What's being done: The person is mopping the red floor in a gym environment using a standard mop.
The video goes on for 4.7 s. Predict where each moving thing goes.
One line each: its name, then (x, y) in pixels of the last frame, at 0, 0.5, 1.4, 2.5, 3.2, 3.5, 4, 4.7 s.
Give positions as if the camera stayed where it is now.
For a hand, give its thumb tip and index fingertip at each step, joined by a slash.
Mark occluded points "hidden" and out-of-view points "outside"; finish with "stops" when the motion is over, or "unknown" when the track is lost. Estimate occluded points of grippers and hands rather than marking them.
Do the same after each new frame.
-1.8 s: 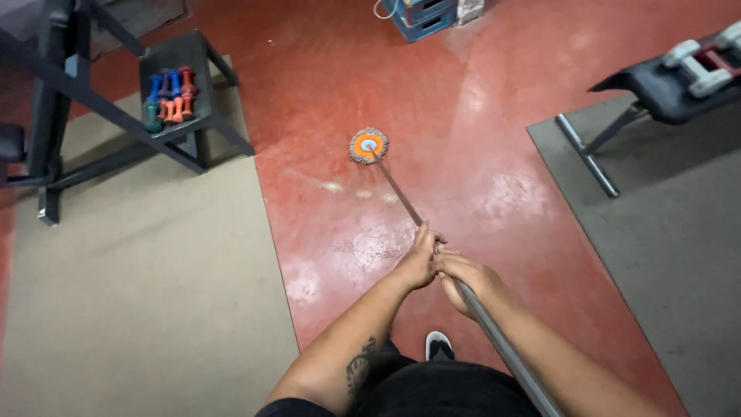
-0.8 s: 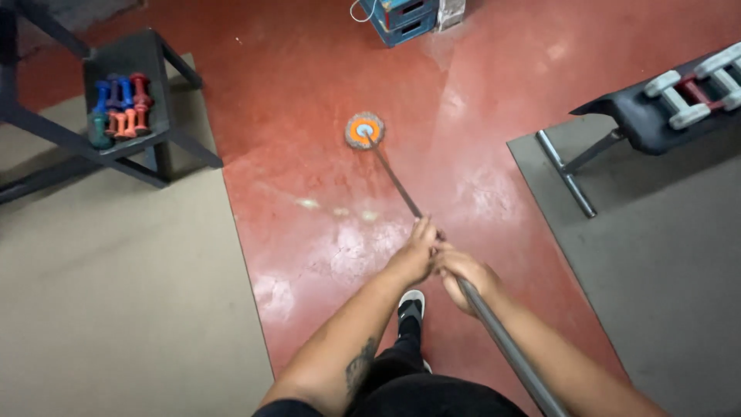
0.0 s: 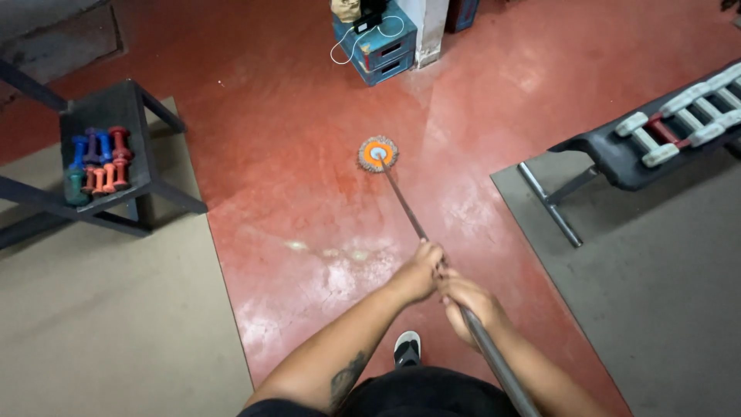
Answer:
spin mop with round orange head: (377, 154) (408, 167) (434, 187) (515, 222) (519, 142) (511, 135) (443, 211) (382, 363)
left hand: (447, 278)/(446, 260) (484, 305)/(480, 283) (522, 310)/(511, 292) (589, 348)/(568, 323) (616, 272)/(585, 259) (603, 244)/(576, 244) (567, 272)/(546, 280) (520, 358)/(506, 372)
right hand: (450, 297)/(443, 291) (500, 335)/(491, 328) (555, 358)/(551, 350) outside (672, 301)/(679, 303) (666, 289)/(677, 288) (675, 331)/(674, 325) outside

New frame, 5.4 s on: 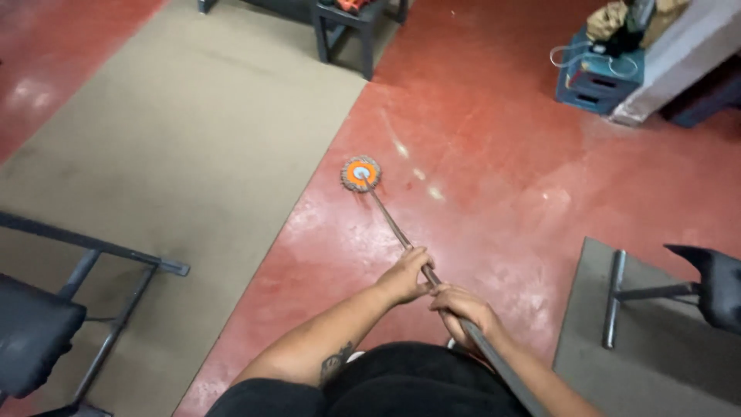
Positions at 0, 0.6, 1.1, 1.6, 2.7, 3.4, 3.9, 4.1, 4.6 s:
spin mop with round orange head: (361, 174) (338, 154) (346, 105) (337, 98) (281, 170) (266, 198) (272, 181) (254, 202) (232, 169)
left hand: (434, 285)/(431, 267) (416, 279)/(414, 262) (397, 220)/(396, 210) (384, 213)/(386, 201) (327, 312)/(331, 294) (301, 325)/(303, 318) (317, 297)/(316, 291) (299, 330)/(297, 321) (278, 291)/(279, 283)
right hand: (444, 307)/(436, 306) (415, 296)/(409, 291) (395, 219)/(392, 216) (378, 209)/(373, 206) (292, 338)/(287, 335) (271, 358)/(263, 361) (278, 333)/(267, 331) (251, 372)/(245, 373) (232, 320)/(224, 319)

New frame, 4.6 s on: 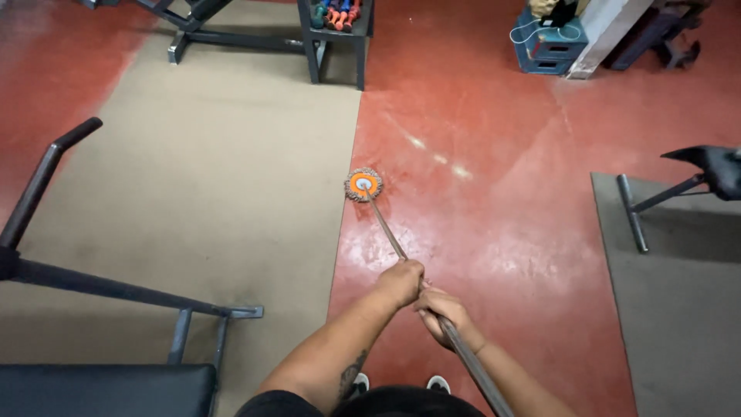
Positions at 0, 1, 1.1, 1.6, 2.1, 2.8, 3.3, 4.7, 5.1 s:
spin mop with round orange head: (364, 184) (368, 167) (324, 175) (367, 220) (362, 180) (358, 191) (356, 186) (363, 310) (360, 397)
left hand: (423, 287)/(418, 281) (366, 206)/(371, 199) (352, 220)/(357, 213) (335, 324)/(335, 315) (342, 263)/(349, 255) (347, 285)/(341, 279) (347, 280)/(349, 276) (355, 416)/(356, 400) outside
right hand: (423, 311)/(419, 311) (342, 180)/(340, 179) (324, 191)/(327, 192) (298, 337)/(300, 333) (302, 308)/(299, 300) (305, 332)/(313, 315) (313, 324)/(327, 314) outside outside

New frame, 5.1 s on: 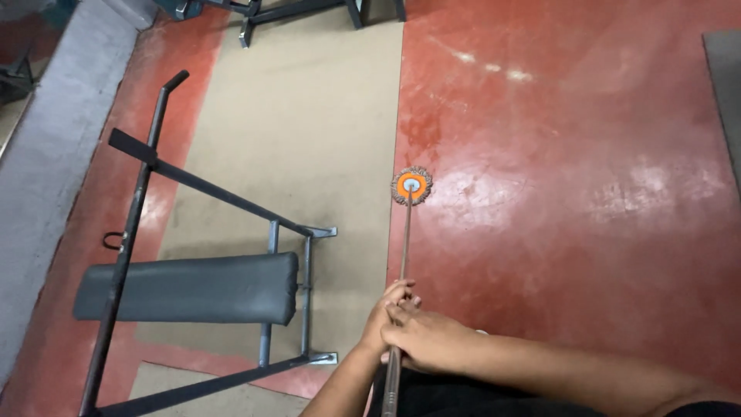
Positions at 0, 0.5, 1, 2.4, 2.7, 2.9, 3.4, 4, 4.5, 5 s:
spin mop with round orange head: (412, 185) (381, 168) (394, 194) (434, 185) (449, 156) (448, 154) (482, 142) (505, 133) (524, 124) (525, 113)
left hand: (412, 300)/(410, 295) (382, 255)/(392, 254) (402, 306)/(402, 301) (430, 305)/(430, 297) (434, 244)/(444, 251) (432, 242)/(447, 239) (468, 250)/(470, 249) (487, 247)/(489, 230) (506, 234)/(506, 222) (491, 208)/(502, 205)
right hand: (388, 361)/(396, 337) (373, 306)/(372, 295) (372, 369)/(371, 351) (410, 357)/(401, 330) (425, 283)/(423, 276) (435, 283)/(431, 275) (457, 275)/(454, 262) (487, 258)/(484, 250) (503, 236)/(495, 220) (509, 223)/(501, 215)

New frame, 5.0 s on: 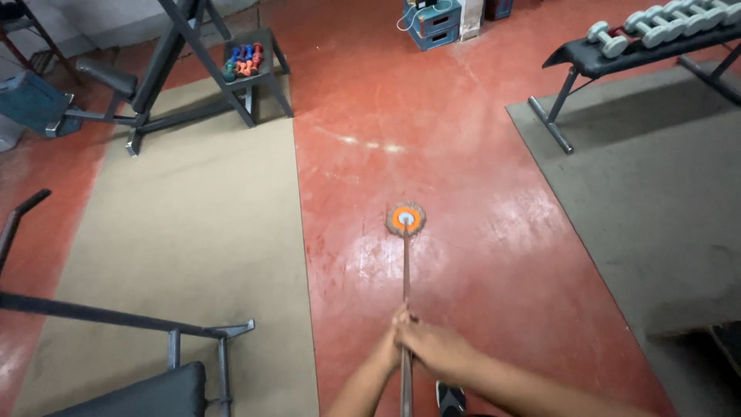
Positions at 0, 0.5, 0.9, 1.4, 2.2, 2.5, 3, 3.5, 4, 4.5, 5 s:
spin mop with round orange head: (406, 219) (412, 223) (415, 296) (402, 276) (334, 301) (327, 351) (313, 363) outside outside outside (302, 396)
left hand: (399, 315)/(410, 308) (411, 312)/(423, 311) outside/(411, 410) (404, 378)/(403, 366) (357, 400)/(358, 399) outside outside outside outside outside outside
right hand: (408, 348)/(399, 339) (414, 353)/(404, 341) outside outside/(384, 416) outside outside outside outside outside outside outside

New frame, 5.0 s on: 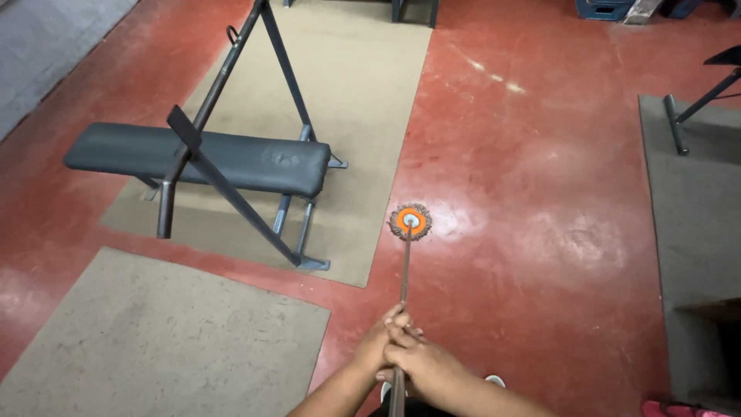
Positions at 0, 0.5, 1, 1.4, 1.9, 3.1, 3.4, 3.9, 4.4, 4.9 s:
spin mop with round orange head: (411, 221) (425, 230) (449, 294) (446, 267) (442, 265) (442, 313) (432, 309) (432, 278) (420, 254) (415, 193)
left hand: (408, 321)/(412, 311) (415, 312)/(421, 306) (441, 411)/(445, 409) (440, 352)/(443, 365) (433, 373)/(431, 369) outside/(450, 409) (457, 393)/(459, 396) (443, 379)/(451, 368) (415, 347)/(426, 342) (400, 300)/(406, 281)
right hand: (382, 370)/(393, 356) (396, 371)/(408, 357) outside outside/(424, 412) (401, 416)/(419, 406) outside outside outside outside/(378, 416) (375, 312)/(385, 308)

